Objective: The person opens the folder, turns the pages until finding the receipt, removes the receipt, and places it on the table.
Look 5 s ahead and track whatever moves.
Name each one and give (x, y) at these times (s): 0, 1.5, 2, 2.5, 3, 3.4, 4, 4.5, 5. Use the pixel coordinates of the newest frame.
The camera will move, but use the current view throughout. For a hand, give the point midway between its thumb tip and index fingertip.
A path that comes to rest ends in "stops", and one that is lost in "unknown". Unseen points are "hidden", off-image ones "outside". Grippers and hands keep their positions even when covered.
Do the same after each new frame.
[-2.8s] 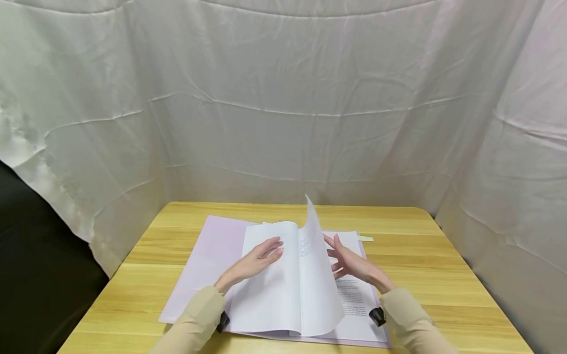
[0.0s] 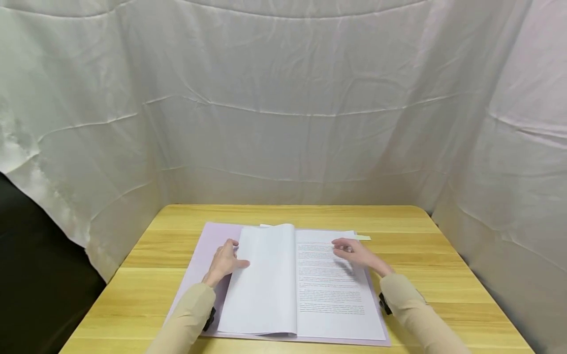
right hand: (335, 247) (350, 229) (351, 228) (352, 229) (351, 230) (347, 234) (343, 235) (347, 226) (341, 226)

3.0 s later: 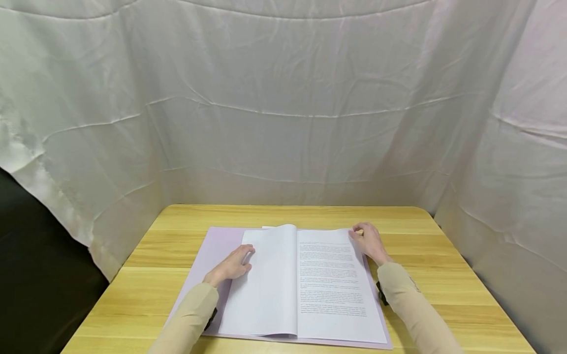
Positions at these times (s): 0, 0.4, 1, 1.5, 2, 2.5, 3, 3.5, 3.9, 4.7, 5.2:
white printed page: (334, 281) (333, 279) (335, 278) (333, 276) (328, 274) (321, 276) (315, 276) (309, 273) (307, 273) (290, 273) (273, 276)
left hand: (254, 258) (255, 258) (258, 255) (259, 252) (267, 250) (281, 248) (293, 245) (295, 244) (293, 247) (269, 246) (254, 252)
right hand: (353, 231) (349, 235) (345, 236) (349, 227) (343, 226) (329, 234) (321, 237) (319, 238) (319, 239) (330, 239) (341, 244)

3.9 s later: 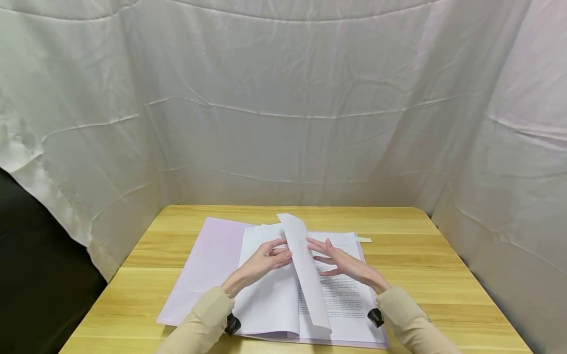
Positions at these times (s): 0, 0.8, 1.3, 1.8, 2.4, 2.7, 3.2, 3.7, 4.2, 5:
white printed page: (306, 272) (288, 273) (272, 276) (263, 279) stops
left hand: (292, 247) (268, 247) (252, 252) (243, 258) (244, 260) (246, 261) (258, 264) stops
right hand: (317, 239) (328, 239) (339, 244) (341, 248) (344, 242) (344, 239) (348, 234) (354, 232) (350, 234) (347, 236)

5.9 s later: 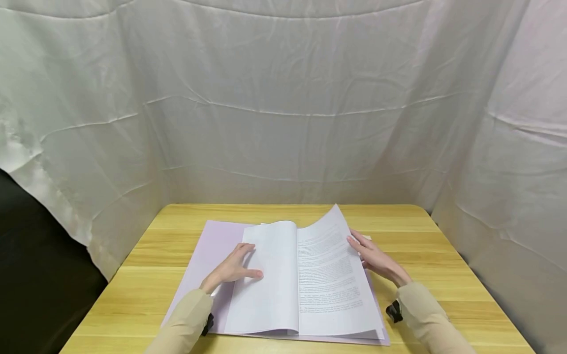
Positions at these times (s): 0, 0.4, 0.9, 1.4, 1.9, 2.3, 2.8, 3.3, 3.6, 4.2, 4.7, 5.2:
white printed page: (332, 273) (329, 272) (325, 271) (322, 271) (317, 270) (315, 270) (309, 271) (304, 268) (303, 268) (294, 270) (283, 272) (271, 275)
left hand: (259, 260) (260, 257) (267, 254) (277, 250) (287, 246) (293, 242) (296, 239) (295, 236) (294, 237) (281, 243) (267, 246) (253, 249)
right hand: (347, 234) (346, 231) (343, 231) (337, 230) (328, 233) (324, 236) (318, 237) (317, 239) (316, 239) (322, 240) (328, 241) (334, 249)

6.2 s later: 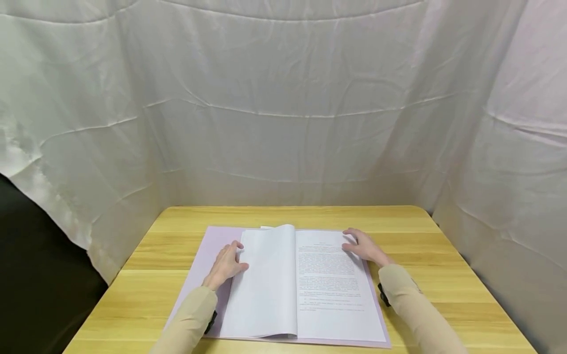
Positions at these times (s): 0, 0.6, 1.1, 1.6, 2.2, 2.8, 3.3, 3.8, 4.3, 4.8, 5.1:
white printed page: (333, 282) (334, 281) (334, 281) (333, 281) (332, 279) (332, 277) (333, 276) (331, 274) (325, 274) (321, 274) (318, 272)
left hand: (247, 256) (254, 260) (260, 266) (260, 267) (260, 267) (260, 265) (260, 263) (262, 260) (265, 258) (270, 254) (272, 253)
right hand: (344, 239) (349, 232) (354, 238) (353, 237) (349, 238) (343, 241) (342, 240) (341, 238) (341, 236) (336, 233) (332, 232)

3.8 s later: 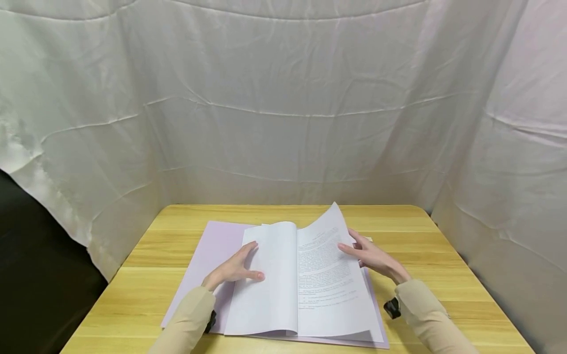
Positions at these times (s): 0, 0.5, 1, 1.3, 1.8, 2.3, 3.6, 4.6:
white printed page: (330, 272) (325, 272) (321, 272) (318, 271) (312, 271) (311, 270) (302, 270) (289, 273)
left hand: (262, 259) (265, 256) (270, 253) (272, 251) (280, 248) (289, 244) (290, 244) (272, 245)
right hand: (341, 236) (341, 234) (336, 232) (332, 231) (325, 233) (322, 234) stops

